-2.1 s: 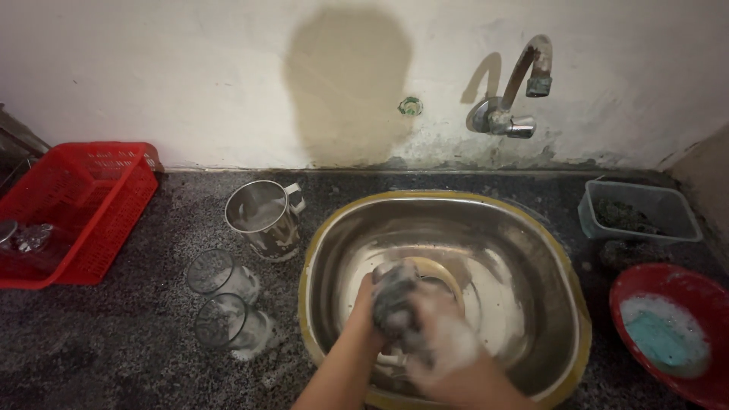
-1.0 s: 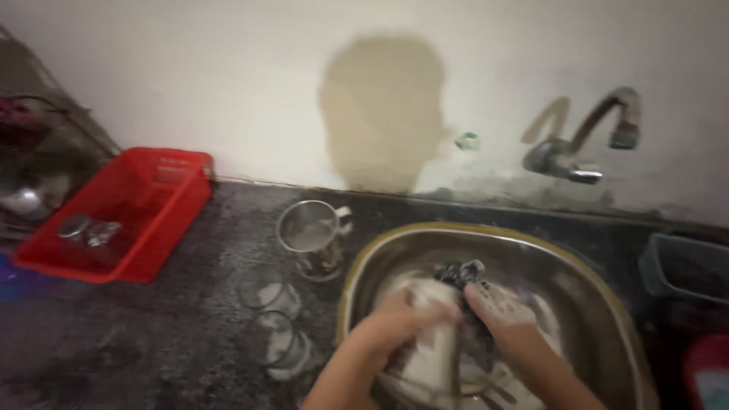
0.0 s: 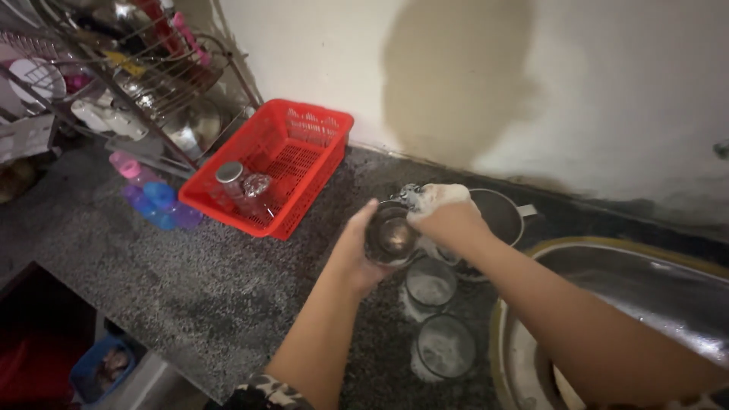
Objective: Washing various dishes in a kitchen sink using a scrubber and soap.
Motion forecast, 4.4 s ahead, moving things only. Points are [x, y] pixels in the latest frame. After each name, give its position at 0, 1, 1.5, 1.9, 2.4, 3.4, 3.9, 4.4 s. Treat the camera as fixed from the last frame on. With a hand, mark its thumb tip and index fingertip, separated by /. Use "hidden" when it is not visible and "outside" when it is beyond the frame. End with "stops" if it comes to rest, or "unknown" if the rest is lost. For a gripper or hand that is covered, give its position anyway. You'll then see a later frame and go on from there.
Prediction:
dark soapy scrubbing cloth: [415, 199] [654, 259] outside outside outside outside outside outside
clear drinking glass: [393, 233] [413, 235] [394, 243] stops
small steel bowl: hidden [639, 389] [639, 389] [653, 391] outside outside outside outside
left hand: [375, 205]/[398, 209] [449, 209]/[447, 193] [576, 366]/[570, 363] [582, 370]/[572, 359] [652, 375]/[668, 365] [640, 383]/[675, 398] outside [603, 386]/[607, 387]
right hand: [410, 213]/[422, 207] [690, 259]/[659, 256] outside outside outside outside outside outside

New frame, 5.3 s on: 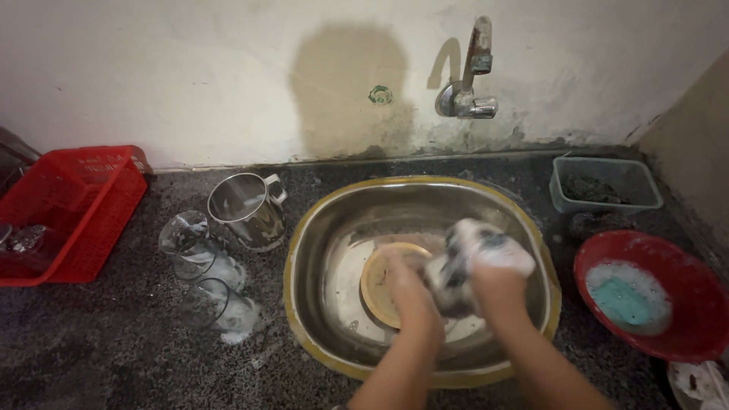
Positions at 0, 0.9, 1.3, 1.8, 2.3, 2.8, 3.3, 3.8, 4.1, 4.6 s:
dark soapy scrubbing cloth: [465, 260] [449, 262] [439, 264] [414, 277] [411, 296] [456, 262] [441, 283] [429, 283] [443, 267] [423, 293]
small steel bowl: [449, 287] [441, 269] [429, 267] [421, 276] [420, 276] [402, 275] [408, 262] [408, 269] [427, 290] [411, 309]
left hand: [385, 254]/[421, 254] [413, 222]/[432, 243] [418, 230]/[449, 230] [408, 236]/[428, 245] [404, 248]/[414, 250] [369, 249]/[386, 252] [380, 250]/[395, 239] [379, 254]/[394, 240] [405, 252]/[418, 255] [397, 281]/[418, 279]
right hand: [468, 254]/[471, 225] [449, 242]/[458, 231] [441, 245]/[443, 239] [415, 281]/[415, 268] [415, 316]/[404, 287] [451, 269]/[460, 255] [445, 291]/[442, 262] [434, 308]/[424, 276] [433, 278]/[446, 257] [414, 305]/[414, 297]

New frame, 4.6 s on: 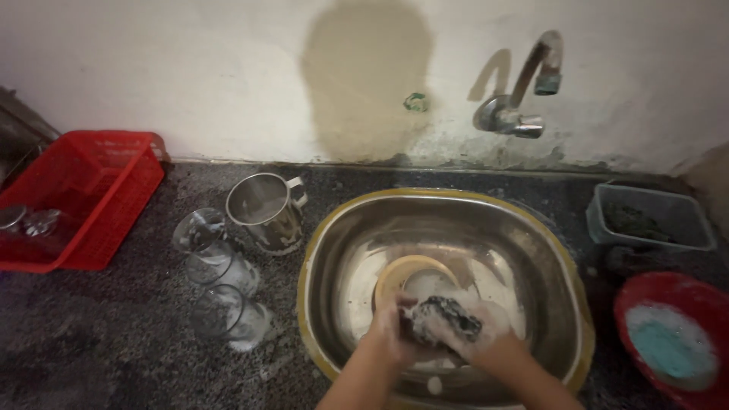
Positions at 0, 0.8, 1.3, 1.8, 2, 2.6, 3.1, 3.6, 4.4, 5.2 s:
dark soapy scrubbing cloth: [442, 320] [371, 333] [377, 326] [513, 329] [528, 354] [534, 343] [467, 320] [425, 337] [440, 338] [473, 353]
small steel bowl: [426, 333] [314, 375] [273, 374] stops
steel spoon: hidden [447, 340] [447, 340] [447, 340] [447, 340] [440, 346] [452, 305] [370, 340] [380, 357] [464, 340]
left hand: [412, 301]/[435, 301] [288, 362]/[288, 355] [307, 363]/[303, 336] [421, 343]/[428, 340] [440, 349]/[438, 343] [430, 336]/[431, 333] [420, 344]/[423, 344] [379, 362]/[390, 355] [402, 345]/[406, 362] [445, 325]/[445, 336]
right hand: [432, 333]/[431, 322] [368, 298]/[365, 314] [382, 292]/[382, 317] [497, 353]/[513, 314] [527, 381]/[541, 371] [537, 379]/[562, 334] [472, 324]/[476, 303] [445, 360]/[434, 344] [438, 340]/[431, 343] [467, 343]/[460, 336]

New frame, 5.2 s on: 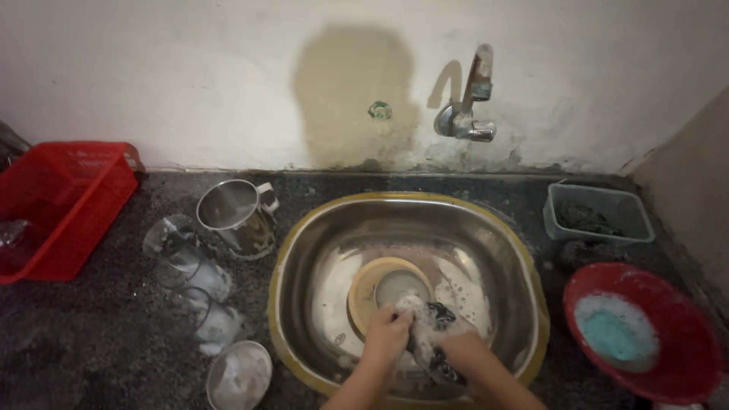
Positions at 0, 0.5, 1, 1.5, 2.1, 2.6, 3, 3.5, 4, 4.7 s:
dark soapy scrubbing cloth: [437, 338] [463, 347] [445, 334] [416, 300] [394, 309] [389, 334] [385, 331] [374, 327] [457, 310] [475, 314]
steel spoon: [407, 313] [415, 316] [384, 318] [394, 300] [331, 303] [314, 310] [264, 364] [193, 409] [223, 386] [223, 386]
left hand: [412, 314]/[412, 325] [406, 305]/[409, 309] [368, 292]/[377, 292] [399, 311]/[396, 317] [346, 296]/[377, 292] [327, 300]/[342, 302] [272, 370]/[273, 364] [249, 368]/[253, 356] [369, 308]/[372, 303] [388, 293]/[383, 288]
right hand: [431, 329]/[427, 324] [450, 349]/[446, 341] [440, 348]/[452, 306] [416, 313]/[417, 282] [397, 290]/[413, 280] [380, 357]/[382, 340] [370, 343]/[388, 324] [362, 341]/[383, 335] [441, 311]/[448, 315] [463, 305]/[480, 299]

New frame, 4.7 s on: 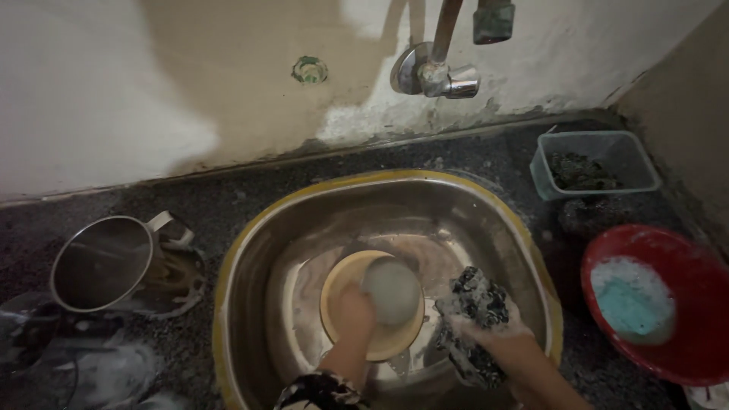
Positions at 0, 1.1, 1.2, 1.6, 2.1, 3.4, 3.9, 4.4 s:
dark soapy scrubbing cloth: [474, 322] [405, 340] [405, 351] [417, 326] [438, 304] [430, 304] [400, 328] [380, 332]
wider steel bowl: [391, 289] [414, 330] [418, 344] [419, 333] [429, 305] [433, 295] [403, 325] [406, 346]
left hand: [366, 294]/[359, 289] [374, 315]/[395, 309] [375, 324]/[391, 297] [380, 333]/[382, 309] [386, 306]/[384, 311] [384, 301]/[384, 285] [362, 325]/[362, 304] [370, 333]/[380, 307]
right hand: [461, 318]/[474, 299] [422, 371]/[421, 342] [427, 375]/[421, 349] [447, 351]/[435, 341] [450, 274]/[459, 262] [441, 307]/[445, 292] [407, 331]/[415, 284] [404, 385]/[398, 367]

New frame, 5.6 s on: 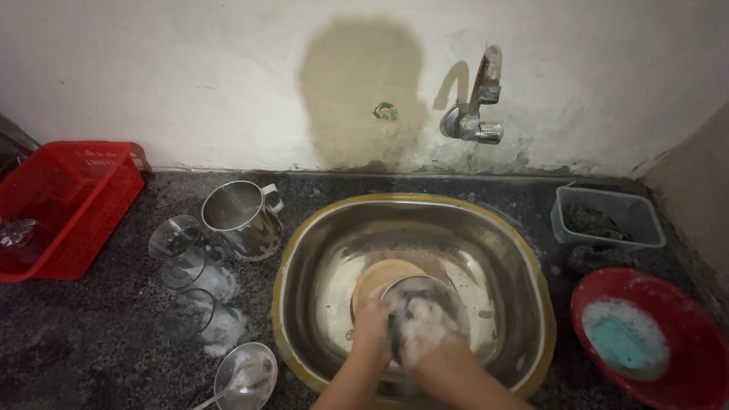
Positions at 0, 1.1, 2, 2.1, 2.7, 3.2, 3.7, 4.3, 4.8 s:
dark soapy scrubbing cloth: [410, 319] [418, 321] [445, 328] [466, 332] [460, 325] [569, 294] [652, 297] hidden hidden
wider steel bowl: [424, 317] [411, 320] [407, 317] [409, 317] [425, 311] [489, 276] [514, 250] [490, 264] [417, 333]
steel wool scrubber: [600, 260] [600, 260] [600, 260] [600, 260] [600, 260] hidden hidden [610, 236] [542, 259]
left hand: [392, 302]/[402, 282] [384, 300]/[391, 282] [386, 306]/[389, 288] [387, 306]/[386, 287] [419, 323]/[407, 313] [465, 252]/[463, 247] [484, 248]/[491, 231] [460, 267]/[453, 251] [385, 318]/[389, 313]
right hand: [406, 351]/[402, 339] [415, 351]/[411, 336] [499, 311]/[478, 299] [511, 313]/[490, 311] [463, 322]/[471, 312] [595, 289]/[601, 280] [672, 287]/[674, 284] [573, 258]/[575, 253] [537, 267]/[539, 250]

